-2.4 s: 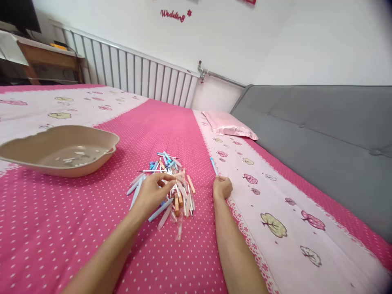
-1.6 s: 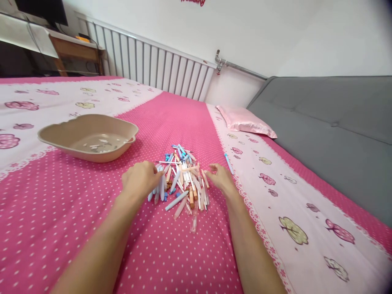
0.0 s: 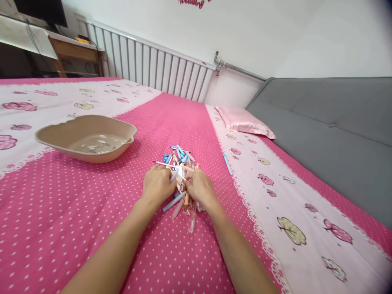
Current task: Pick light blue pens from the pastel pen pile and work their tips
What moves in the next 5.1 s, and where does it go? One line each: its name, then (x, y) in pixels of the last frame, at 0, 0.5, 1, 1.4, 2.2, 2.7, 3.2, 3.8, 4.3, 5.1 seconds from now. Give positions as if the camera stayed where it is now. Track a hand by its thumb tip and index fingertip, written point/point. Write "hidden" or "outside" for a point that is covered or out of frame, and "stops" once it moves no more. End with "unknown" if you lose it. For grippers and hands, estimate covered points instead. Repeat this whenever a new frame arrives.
pale blue pen barrel: (174, 176) (172, 167) (173, 164) (175, 163) (184, 167) (186, 167) (188, 170) (167, 155) (158, 152) (161, 152)
thin white pen refill: (187, 170) (195, 164) (202, 159) (202, 160) (200, 164) (201, 165) hidden hidden hidden hidden
left hand: (174, 177)/(171, 182) (173, 169)/(173, 168) (178, 163)/(181, 159) (177, 163)/(181, 159) (180, 168)/(185, 165) (181, 169)/(186, 166) (186, 172)/(189, 170) (169, 159)/(171, 156) (161, 156)/(163, 153) (164, 157)/(165, 154)
right hand: (186, 180)/(184, 183) (204, 168)/(197, 167) (215, 162)/(205, 158) (215, 163)/(206, 160) (215, 164)/(206, 159) (211, 162)/(201, 158) (197, 176)/(192, 154) (211, 169)/(205, 150) (191, 172)/(187, 166) (178, 169)/(180, 162)

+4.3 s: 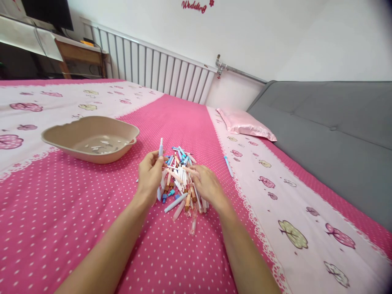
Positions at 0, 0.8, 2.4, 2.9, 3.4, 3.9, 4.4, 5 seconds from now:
pale blue pen barrel: (161, 153) (164, 153) (167, 155) (180, 160) (192, 167) stops
translucent blue pen top section: hidden hidden (194, 182) (203, 159) (216, 150) (209, 154) (207, 154) (205, 154)
left hand: (164, 157)/(165, 154) (167, 158)/(168, 155) (171, 159)/(172, 157) (182, 167)/(184, 165) (191, 173)/(195, 171) stops
right hand: (193, 174)/(188, 167) (180, 171)/(182, 164) (198, 181)/(199, 182) (204, 164)/(201, 160) (213, 150)/(212, 151) (205, 155)/(203, 155) (203, 156)/(200, 155) (199, 160)/(197, 156)

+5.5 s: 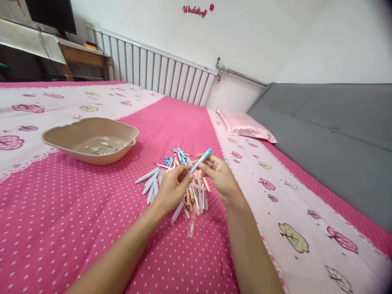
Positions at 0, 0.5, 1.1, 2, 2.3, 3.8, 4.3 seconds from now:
left hand: (195, 176)/(197, 172) (197, 175)/(199, 180) (198, 176)/(201, 174) stops

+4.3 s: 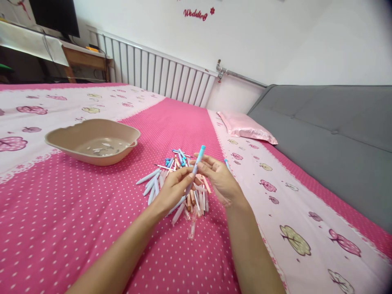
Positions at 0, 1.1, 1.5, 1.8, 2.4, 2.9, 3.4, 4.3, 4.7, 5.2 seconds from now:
pale blue pen barrel: (192, 176) (192, 181) (190, 181) (188, 180) (188, 184) (185, 183) (171, 172) (171, 173) (172, 173) (188, 173)
translucent blue pen top section: (201, 154) (198, 154) (196, 156) (192, 158) (199, 156) (197, 157) (170, 145) (171, 145) (172, 144) (197, 158)
small blue pen end plug: hidden hidden hidden hidden hidden hidden (172, 195) (170, 197) (184, 182) (215, 155)
left hand: (199, 174)/(201, 175) (202, 176)/(198, 179) (203, 181)/(190, 179) (197, 179)/(185, 180) (197, 173)/(200, 181) (195, 178)/(192, 180) (178, 159)/(172, 155) (178, 160)/(175, 160) (178, 160)/(176, 159) (193, 174)/(192, 172)
right hand: (197, 164)/(196, 158) (195, 166)/(195, 159) (191, 169)/(193, 161) (187, 170)/(191, 160) (193, 167)/(196, 158) (189, 170)/(192, 160) (180, 184)/(175, 178) (174, 198)/(169, 197) (187, 182)/(182, 180) (219, 158)/(216, 152)

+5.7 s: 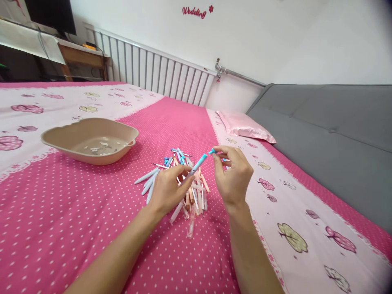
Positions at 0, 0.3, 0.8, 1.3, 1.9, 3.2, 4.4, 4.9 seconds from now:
pale blue pen barrel: (190, 174) (190, 174) (190, 174) (189, 175) (189, 174) (188, 176) (175, 170) (171, 176)
translucent blue pen top section: (201, 161) (202, 160) (202, 159) (201, 159) (201, 160) (199, 162) (170, 147) (161, 157)
small blue pen end plug: (212, 151) (209, 152) (208, 153) (205, 152) (207, 152) (205, 153) (168, 138) (157, 148)
left hand: (193, 176)/(193, 173) (193, 176)/(193, 173) (193, 176)/(193, 174) (192, 176)/(192, 173) (193, 175)/(192, 172) (192, 177)/(190, 174) (181, 164)/(173, 161) (158, 145)/(157, 140)
right hand: (219, 154)/(214, 148) (216, 155)/(210, 150) (215, 156)/(208, 151) (215, 158)/(207, 149) (211, 155)/(208, 147) (207, 156)/(204, 149) (177, 183)/(177, 180) (175, 188)/(175, 185)

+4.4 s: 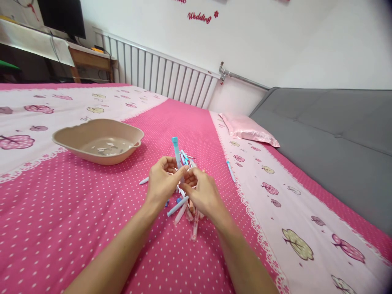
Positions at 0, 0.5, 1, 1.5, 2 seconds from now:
pale blue pen barrel: (181, 171) (177, 177) (178, 180) stops
translucent blue pen top section: (176, 149) (168, 159) stops
small blue pen end plug: (175, 140) (164, 150) (164, 152) stops
left hand: (187, 166)/(179, 163) (166, 146)/(164, 142) stops

